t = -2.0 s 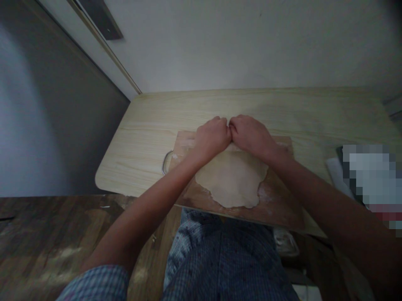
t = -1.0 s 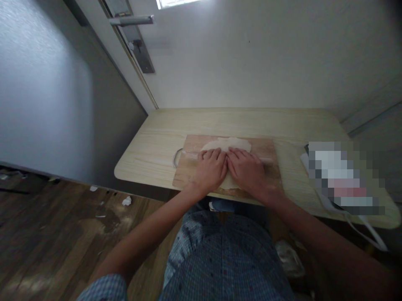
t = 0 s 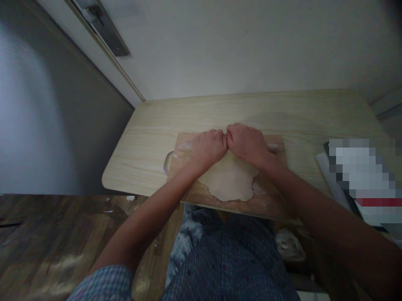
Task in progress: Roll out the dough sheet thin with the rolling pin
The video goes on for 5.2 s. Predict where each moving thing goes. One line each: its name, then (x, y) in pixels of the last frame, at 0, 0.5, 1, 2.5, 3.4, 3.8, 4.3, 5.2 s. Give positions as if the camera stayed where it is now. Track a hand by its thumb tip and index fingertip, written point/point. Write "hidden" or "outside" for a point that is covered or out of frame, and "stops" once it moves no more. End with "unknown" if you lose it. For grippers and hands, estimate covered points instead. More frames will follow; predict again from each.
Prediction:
floured wooden rolling pin: (229, 147) (226, 156) (226, 157) (226, 155) (227, 161) (227, 166) (227, 165) (228, 140)
left hand: (224, 134)/(219, 141) (226, 156)/(221, 154) (226, 162)/(226, 150) (226, 155)/(222, 149) (217, 162)/(213, 153) (220, 172)/(213, 163) (217, 168)/(213, 153) (218, 126)/(212, 128)
right hand: (229, 132)/(228, 138) (230, 153)/(229, 152) (229, 161)/(229, 157) (229, 156)/(230, 154) (239, 167)/(240, 157) (246, 171)/(242, 162) (246, 165)/(243, 149) (234, 121)/(240, 108)

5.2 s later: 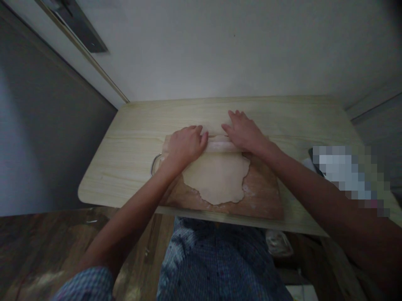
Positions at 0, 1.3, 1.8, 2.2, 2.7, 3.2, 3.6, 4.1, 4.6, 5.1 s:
floured wooden rolling pin: (218, 145) (216, 168) (216, 147) (216, 149) (213, 174) (214, 179) (214, 170) (214, 167) (212, 161) (212, 179)
left hand: (207, 133)/(202, 133) (201, 165)/(198, 153) (203, 124)/(199, 124) (201, 133)/(198, 137) (205, 185)/(203, 167) (206, 190)/(203, 177) (212, 173)/(204, 170) (211, 161)/(204, 167) (210, 157)/(204, 160) (197, 189)/(192, 176)
right hand: (224, 126)/(229, 113) (231, 166)/(228, 148) (224, 125)/(228, 110) (227, 131)/(227, 121) (225, 184)/(225, 164) (226, 188)/(227, 172) (216, 176)/(226, 167) (215, 161)/(224, 166) (215, 157)/(221, 159) (227, 186)/(229, 173)

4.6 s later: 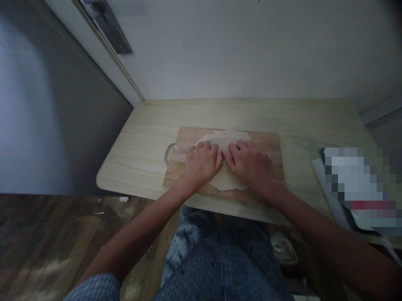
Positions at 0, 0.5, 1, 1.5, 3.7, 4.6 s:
floured wooden rolling pin: (222, 157) (222, 173) (221, 181) (223, 185) (227, 149) (229, 155)
left hand: (221, 152)/(214, 155) (207, 182)/(202, 170) (209, 189)/(203, 175) (202, 191)/(204, 180) (211, 138)/(204, 138) (218, 141)/(211, 129)
right hand: (226, 153)/(230, 156) (237, 181)/(239, 169) (236, 184)/(239, 174) (244, 189)/(243, 179) (241, 136)/(240, 131) (243, 139)/(241, 126)

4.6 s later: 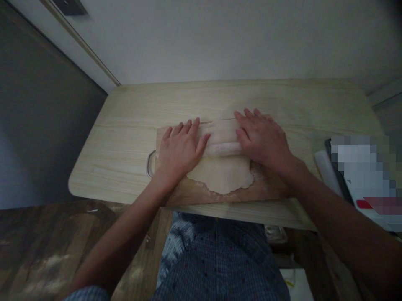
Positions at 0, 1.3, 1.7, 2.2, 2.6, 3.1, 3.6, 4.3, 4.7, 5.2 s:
floured wooden rolling pin: (222, 150) (221, 161) (221, 142) (221, 137) (217, 148) (213, 140) (214, 136) (215, 146) (211, 130) (215, 147)
pale dough sheet: (222, 159) (222, 158) (222, 156) (221, 154) (221, 156) (220, 152) (221, 151) (218, 152) (219, 148) (221, 152)
left hand: (208, 134)/(199, 120) (208, 163)/(198, 142) (208, 126)/(201, 115) (207, 125)/(200, 128) (195, 139)/(192, 126) (193, 139)/(188, 132) (197, 138)/(192, 128) (200, 138)/(195, 132) (198, 125)/(192, 124) (206, 148)/(195, 133)
right hand: (238, 130)/(236, 114) (244, 153)/(240, 132) (231, 116)/(232, 101) (235, 113)/(233, 106) (236, 128)/(232, 112) (224, 115)/(225, 104) (220, 114)/(220, 98) (233, 129)/(229, 112) (213, 99)/(216, 92) (233, 127)/(229, 115)

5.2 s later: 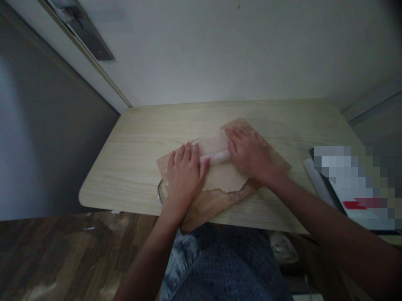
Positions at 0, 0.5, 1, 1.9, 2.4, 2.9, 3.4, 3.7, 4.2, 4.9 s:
floured wooden rolling pin: (216, 157) (214, 145) (213, 143) (214, 152) (213, 166) (210, 173) (210, 156) (211, 149) stops
left hand: (208, 158)/(198, 145) (204, 139)/(194, 132) (204, 130)/(194, 131) (198, 146)/(195, 140) (198, 172)/(196, 159) (176, 175)/(178, 165) (186, 144)/(184, 140) (187, 137)/(184, 134) (184, 132)/(183, 133) (184, 137)/(183, 140)
right hand: (231, 140)/(227, 130) (217, 124)/(220, 116) (216, 123)/(218, 114) (229, 141)/(224, 129) (232, 165)/(227, 153) (239, 166)/(232, 157) (229, 138)/(225, 130) (224, 130)/(222, 124) (221, 125)/(220, 121) (224, 128)/(223, 127)

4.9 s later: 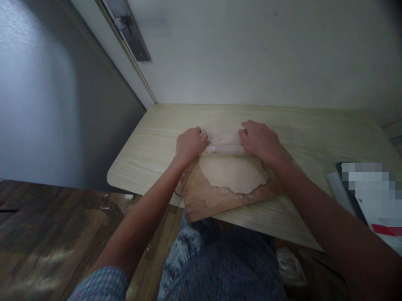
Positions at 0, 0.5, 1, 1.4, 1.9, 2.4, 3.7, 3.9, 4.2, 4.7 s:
floured wooden rolling pin: (225, 149) (225, 153) (226, 160) (225, 162) (227, 160) (223, 163) stops
left hand: (203, 135)/(200, 138) (203, 138)/(201, 145) (203, 149)/(202, 153) (204, 154)/(204, 154) (212, 158)/(216, 145) (210, 172)/(221, 150) (209, 173)/(216, 163) (209, 173)/(218, 162) (207, 174)/(227, 158) (211, 174)/(230, 157)
right hand: (243, 131)/(241, 129) (244, 136)/(242, 139) (246, 150)/(243, 143) (245, 155)/(242, 151) (239, 155)/(231, 146) (240, 170)/(226, 155) (242, 169)/(226, 163) (241, 171)/(224, 162) (238, 173)/(223, 161) (236, 172)/(222, 166)

